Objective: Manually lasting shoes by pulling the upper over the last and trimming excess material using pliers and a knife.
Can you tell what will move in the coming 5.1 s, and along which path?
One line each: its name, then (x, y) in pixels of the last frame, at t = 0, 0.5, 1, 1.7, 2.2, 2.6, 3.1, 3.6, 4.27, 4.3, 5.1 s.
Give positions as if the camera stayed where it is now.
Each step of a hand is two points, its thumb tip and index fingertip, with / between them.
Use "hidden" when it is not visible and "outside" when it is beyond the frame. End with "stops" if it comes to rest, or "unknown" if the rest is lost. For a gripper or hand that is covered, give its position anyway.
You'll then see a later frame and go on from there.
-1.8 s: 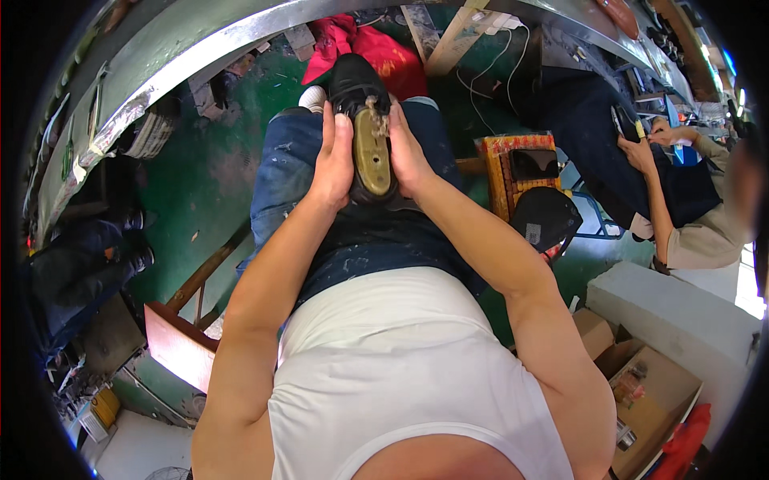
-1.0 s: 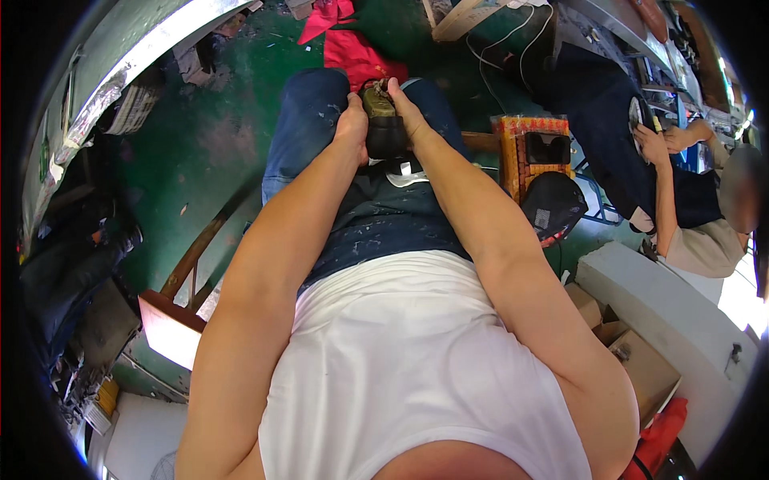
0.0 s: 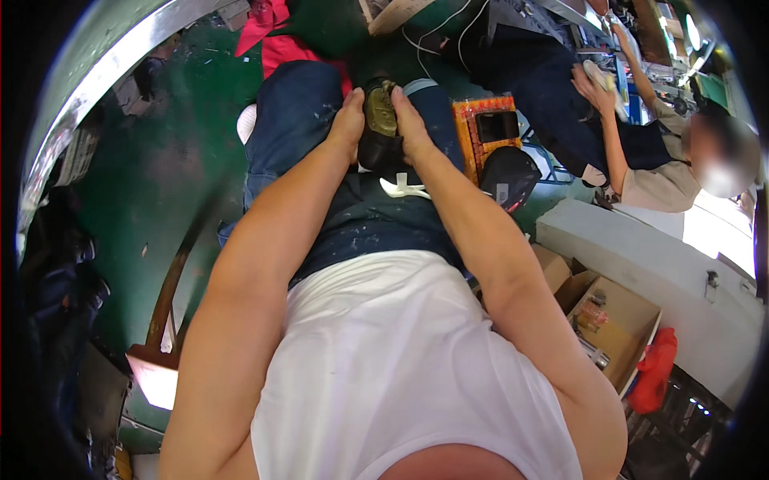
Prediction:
black leather shoe on a last: (380, 126) (346, 114) outside hidden hidden hidden hidden hidden hidden hidden hidden
metal lasting pliers: (406, 188) (406, 188) (406, 175) outside outside outside outside outside (452, 42) (449, 38) (394, 115)
brown leather shoe with white insole: hidden hidden hidden hidden hidden hidden hidden hidden outside (312, 1) (371, 171)
left hand: (356, 86)/(378, 95) (307, 75)/(355, 79) outside unknown
right hand: (396, 88)/(381, 90) (412, 179)/(417, 153) (429, 201)/(420, 165) outside outside outside outside outside (447, 53)/(417, 58) (458, 36)/(420, 43) (401, 186)/(399, 124)

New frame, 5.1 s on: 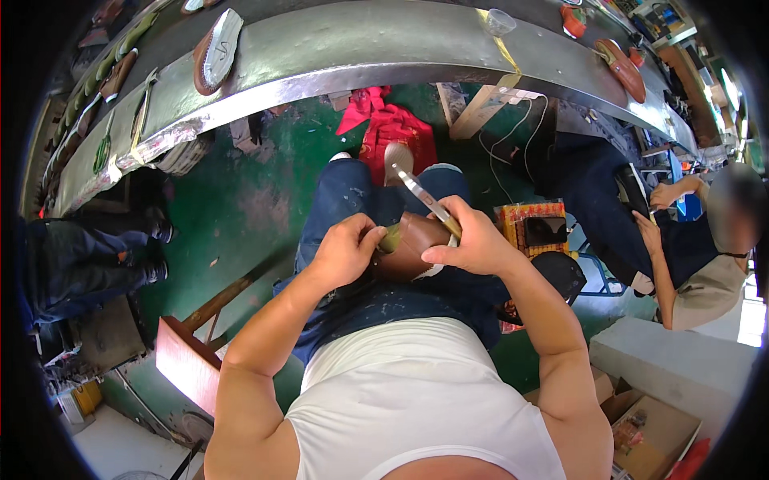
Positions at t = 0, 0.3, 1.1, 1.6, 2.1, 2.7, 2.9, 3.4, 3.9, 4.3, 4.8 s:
metal lasting pliers: (428, 202) (420, 200) (423, 193) (429, 177) (423, 155) (426, 226) (427, 218) (413, 195) (417, 208) (473, 213) (475, 188)
brown leather shoe with white insole: (408, 246) (407, 248) (413, 236) (410, 233) (396, 216) (398, 215) (406, 212) (396, 213) (403, 213) (420, 189) (436, 216)
left hand: (381, 232)/(372, 236) (365, 241)/(359, 239) (364, 228)/(369, 229) (351, 209)/(353, 215) (394, 242)/(374, 176) (394, 187)/(391, 157) (396, 185)/(392, 155) (387, 176)/(390, 158) (398, 175)/(398, 161) (411, 228)/(381, 152) (413, 253)/(413, 205)
right hand: (426, 259)/(437, 212) (422, 260)/(431, 210) (427, 256)/(431, 208) (423, 242)/(426, 204) (404, 191)/(423, 186) (429, 257)/(424, 251) (424, 242)/(415, 241) (414, 215)/(422, 215) (433, 235)/(440, 230) (455, 244)/(456, 231) (448, 231)/(452, 205)

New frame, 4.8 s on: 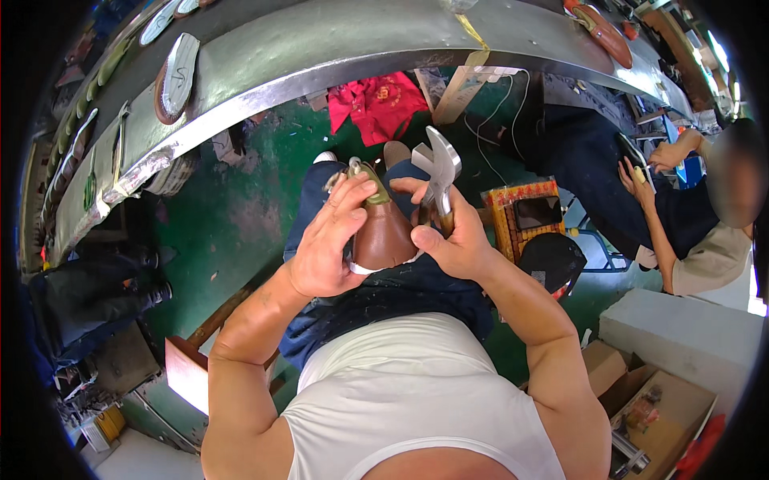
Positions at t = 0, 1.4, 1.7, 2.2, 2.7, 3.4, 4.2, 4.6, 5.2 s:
metal lasting pliers: (440, 180) (426, 216) (436, 242) (408, 258) (417, 230) (422, 212) (467, 213) (434, 236) (437, 234)
brown leather shoe with white insole: (381, 223) (389, 228) (394, 226) (400, 226) (402, 223) (405, 227) (385, 196) (385, 230) (404, 235)
left hand: (385, 254)/(367, 209) (372, 232)/(381, 227) (390, 265)/(374, 215) (368, 227)/(372, 218) (381, 239)/(374, 212) (389, 257)/(397, 224) (395, 198)/(377, 139) (369, 231)/(366, 220) (383, 220)/(381, 228)
right hand: (413, 230)/(418, 200) (409, 240)/(408, 229) (452, 266)/(454, 254) (437, 272)/(435, 261) (446, 248)/(444, 231) (433, 228)/(445, 230) (461, 234)/(460, 235) (447, 265)/(447, 261) (444, 250)/(451, 257)

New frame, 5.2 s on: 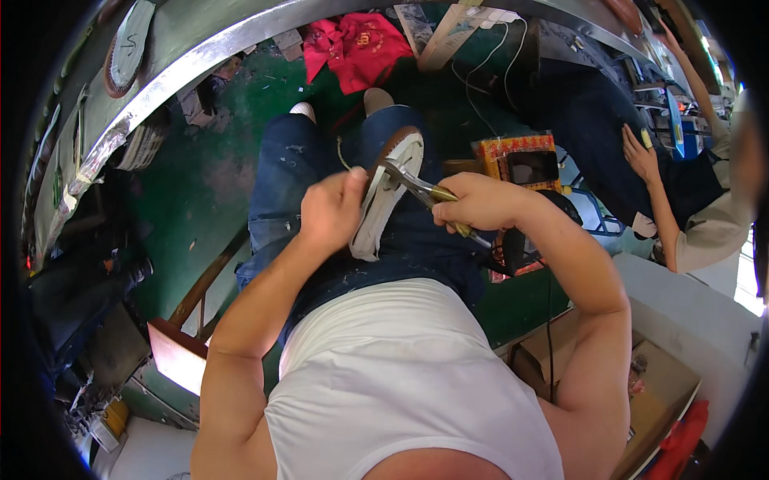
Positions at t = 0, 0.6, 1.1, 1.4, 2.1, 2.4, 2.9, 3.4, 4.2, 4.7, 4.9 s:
metal lasting pliers: (423, 191) (383, 193) (413, 199) (396, 152) (392, 214) (388, 214) (396, 241) (417, 211) (407, 187) (410, 175) (401, 173)
brown leather shoe with white insole: (386, 192) (363, 187) (372, 191) (373, 192) (371, 192) (370, 192) (375, 190) (374, 188) hidden hidden outside
brown leather shoe with white insole: (127, 49) (127, 49) (127, 49) (127, 49) (127, 49) (127, 49) (127, 49) (127, 49) (127, 49) (127, 49) (134, 67)
left hand: (361, 176)/(360, 185) (348, 163)/(356, 152) (372, 169)/(375, 165) (377, 169)/(374, 165) (376, 169)/(378, 168) (375, 173)/(377, 169) (373, 190)/(360, 163) (368, 222)/(343, 180) outside outside (149, 17)/(133, 20)
right hand: (432, 209)/(439, 216) (388, 218)/(397, 223) (426, 220)/(415, 227) (415, 159)/(419, 173) (417, 234)/(416, 209) (408, 229)/(416, 214) (417, 255)/(430, 242) (434, 242)/(445, 239) (418, 190)/(412, 207) (419, 177)/(410, 196) (412, 175)/(405, 195)

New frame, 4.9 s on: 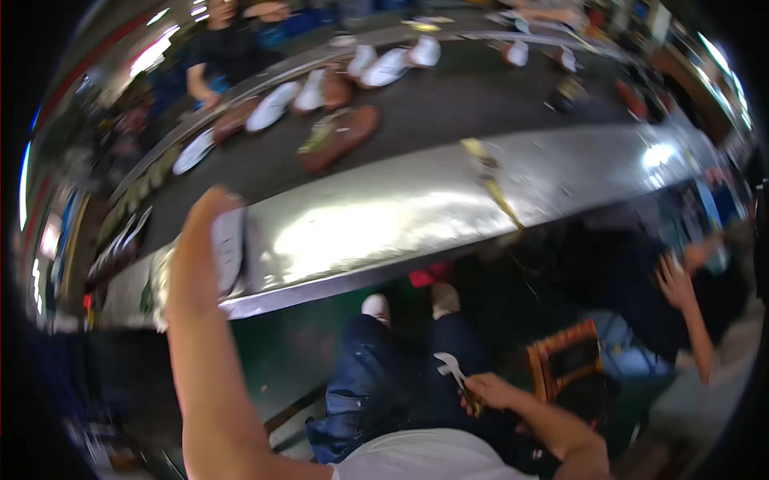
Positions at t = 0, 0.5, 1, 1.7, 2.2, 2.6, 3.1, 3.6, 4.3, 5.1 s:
metal lasting pliers: (457, 378) (456, 383) (446, 400) (441, 357) (416, 360) (404, 368) (447, 399) (436, 406) (429, 387) (486, 374)
brown leather shoe with white insole: (228, 248) (307, 349) (402, 400) (399, 400) (408, 409) (410, 404) (412, 399) (411, 403) (407, 399) (399, 424)
left hand: (238, 205)/(222, 197) (267, 308)/(290, 292) (397, 376)/(393, 349) (381, 373)/(387, 351) (405, 396)/(406, 354) (404, 376)/(407, 351) (403, 372)/(406, 348) (405, 381)/(404, 350) (397, 373)/(400, 350) (411, 438)/(369, 442)
right hand: (465, 380)/(460, 394) (459, 390)/(458, 401) (454, 427)/(451, 419) (438, 393)/(449, 375) (418, 393)/(426, 365) (424, 387)/(425, 370) (448, 426)/(447, 423) (445, 417)/(430, 419) (437, 407)/(439, 396) (474, 405)/(469, 384)

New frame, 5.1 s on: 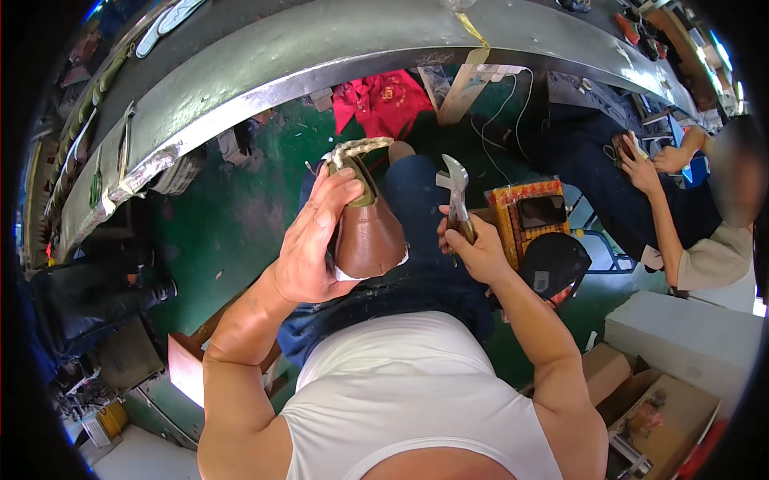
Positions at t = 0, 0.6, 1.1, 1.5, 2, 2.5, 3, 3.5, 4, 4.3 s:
metal lasting pliers: (458, 199) (433, 229) (407, 245) (404, 238) (419, 238) (430, 213) (411, 192) (424, 220) (429, 223) (420, 234)
brown leather shoe with white insole: (364, 221) (382, 233) (393, 233) (394, 231) (398, 219) (399, 220) (395, 224) (392, 221) (379, 236) (378, 238)
left hand: (378, 253)/(328, 206) (370, 220)/(368, 209) (388, 265)/(372, 221) (365, 224)/(377, 219) (367, 207)/(373, 208) (390, 225)/(389, 197) (382, 240)/(363, 215) (386, 237)/(369, 205) (333, 252)/(343, 208) (334, 251)/(344, 208)
right hand: (445, 236)/(438, 213) (443, 259)/(440, 248) (441, 263)/(429, 233) (431, 260)/(437, 249) (439, 263)/(435, 246) (447, 239)/(457, 239) (425, 219)/(436, 228) (429, 237)/(433, 245) (454, 246)/(448, 228) (442, 261)/(439, 261)

